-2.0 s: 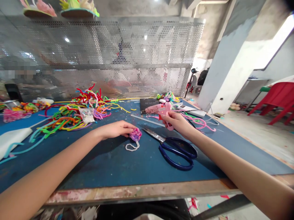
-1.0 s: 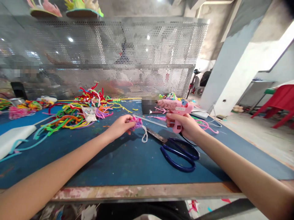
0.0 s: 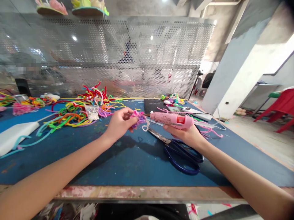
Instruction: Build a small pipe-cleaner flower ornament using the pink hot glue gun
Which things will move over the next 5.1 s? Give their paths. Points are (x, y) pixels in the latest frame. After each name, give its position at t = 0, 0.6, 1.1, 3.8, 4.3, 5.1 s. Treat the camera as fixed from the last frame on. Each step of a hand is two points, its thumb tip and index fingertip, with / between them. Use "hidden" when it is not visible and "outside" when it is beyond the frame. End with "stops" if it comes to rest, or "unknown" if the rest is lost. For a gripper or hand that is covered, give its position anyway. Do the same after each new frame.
pink hot glue gun: (172, 120) (172, 121) (172, 120) hidden hidden (165, 118)
pink and purple pipe-cleaner flower with white loop: (139, 117) (134, 114) (138, 118) stops
left hand: (138, 118)/(136, 118) (134, 111)/(131, 113) (138, 118)/(134, 117) (138, 116)/(134, 116) (137, 117)/(135, 116) (141, 117)/(141, 109)

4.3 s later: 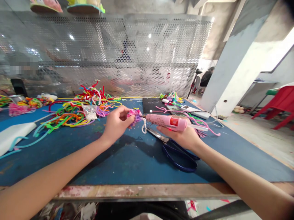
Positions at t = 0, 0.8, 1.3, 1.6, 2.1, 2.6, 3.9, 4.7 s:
pink hot glue gun: hidden (163, 116) (165, 118) (164, 123) stops
pink and purple pipe-cleaner flower with white loop: (135, 116) (136, 116) (141, 117) (137, 117) (142, 121) (144, 121) (145, 125) (144, 127)
left hand: (135, 116)/(132, 115) (139, 116)/(139, 108) (141, 119)/(142, 110) (140, 118)/(138, 110) (144, 121)/(139, 117) (148, 128)/(144, 115) (148, 132)/(145, 127) (144, 132)/(147, 124)

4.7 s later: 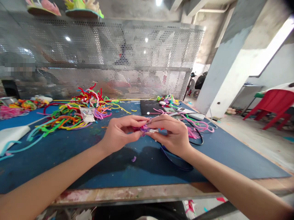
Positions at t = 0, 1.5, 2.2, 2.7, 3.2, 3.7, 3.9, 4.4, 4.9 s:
pink and purple pipe-cleaner flower with white loop: (143, 129) (144, 128) (141, 126) (140, 124) (137, 124) (137, 124) (138, 124) (137, 122) (134, 119)
left hand: (143, 133)/(147, 126) (143, 133)/(144, 130) (144, 130)/(142, 126) (142, 127)/(139, 123) (141, 127)/(140, 123) (142, 126)/(139, 122) (142, 125)/(139, 121) (141, 124)/(137, 120) (136, 118)/(132, 115)
right hand: (149, 133)/(146, 130) (147, 135)/(147, 123) (153, 126)/(156, 126) (154, 128)/(151, 128) (144, 137)/(140, 124) (147, 132)/(142, 122) (148, 130)/(146, 121) (150, 126)/(144, 122) (151, 127)/(154, 128)

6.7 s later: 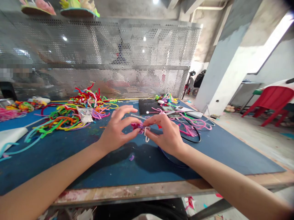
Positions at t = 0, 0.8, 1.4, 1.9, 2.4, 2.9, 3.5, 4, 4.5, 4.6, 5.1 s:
pink and purple pipe-cleaner flower with white loop: (140, 128) (139, 129) (141, 133) (140, 134) (140, 135) (139, 135) (138, 134) (141, 125) (141, 127) (141, 127) (139, 129)
left hand: (138, 128)/(141, 124) (136, 128)/(136, 127) (137, 133)/(139, 133) (138, 133)/(139, 133) (140, 135)/(140, 133) (140, 135)/(141, 134) (139, 135)/(141, 131) (143, 128)/(141, 122) (142, 129)/(140, 127) stops
right hand: (147, 129)/(149, 124) (145, 133)/(142, 125) (145, 134)/(142, 132) (145, 133)/(144, 136) (146, 135)/(145, 139) (146, 136)/(145, 139) (145, 135)/(146, 137) (147, 129)/(147, 130) (146, 130)/(145, 129) (146, 129)/(143, 127) (143, 130)/(143, 129)

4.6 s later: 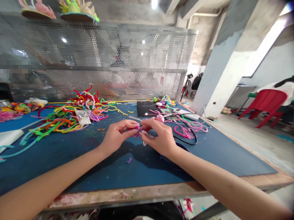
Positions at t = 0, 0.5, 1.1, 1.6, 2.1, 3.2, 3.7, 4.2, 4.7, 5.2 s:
left hand: (139, 132)/(138, 129) (138, 132)/(140, 130) (137, 126)/(138, 123) (136, 123)/(139, 123) (137, 126)/(141, 125) (138, 129)/(141, 127) (140, 133)/(141, 133) (139, 127)/(141, 122) (140, 129)/(142, 124) (139, 131)/(139, 129)

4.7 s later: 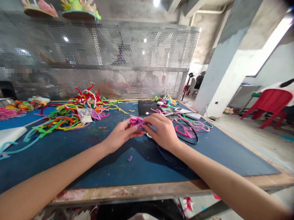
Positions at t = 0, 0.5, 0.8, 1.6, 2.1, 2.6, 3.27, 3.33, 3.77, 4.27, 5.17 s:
pink and purple pipe-cleaner flower with white loop: (137, 123) (135, 129) (139, 121) (138, 121) (137, 123) (137, 126) (132, 131) (132, 131) (131, 135) (128, 137) (129, 138)
left hand: (141, 127)/(143, 122) (140, 129)/(140, 127) (137, 151)/(131, 149) (129, 155)/(125, 156) (134, 156)/(130, 159) (135, 123)/(134, 123) (93, 121)/(97, 123) (94, 121)/(96, 122) (103, 116)/(104, 117) (117, 112)/(119, 113) (119, 111)/(123, 111)
right hand: (144, 125)/(142, 124) (141, 130)/(139, 129) (146, 122)/(145, 122) (146, 123)/(145, 122) (144, 124)/(143, 123) (142, 127)/(141, 126) (140, 132)/(139, 131) (139, 132)/(139, 132) (138, 135)/(137, 134) (135, 137)/(135, 136) (136, 137)/(136, 136)

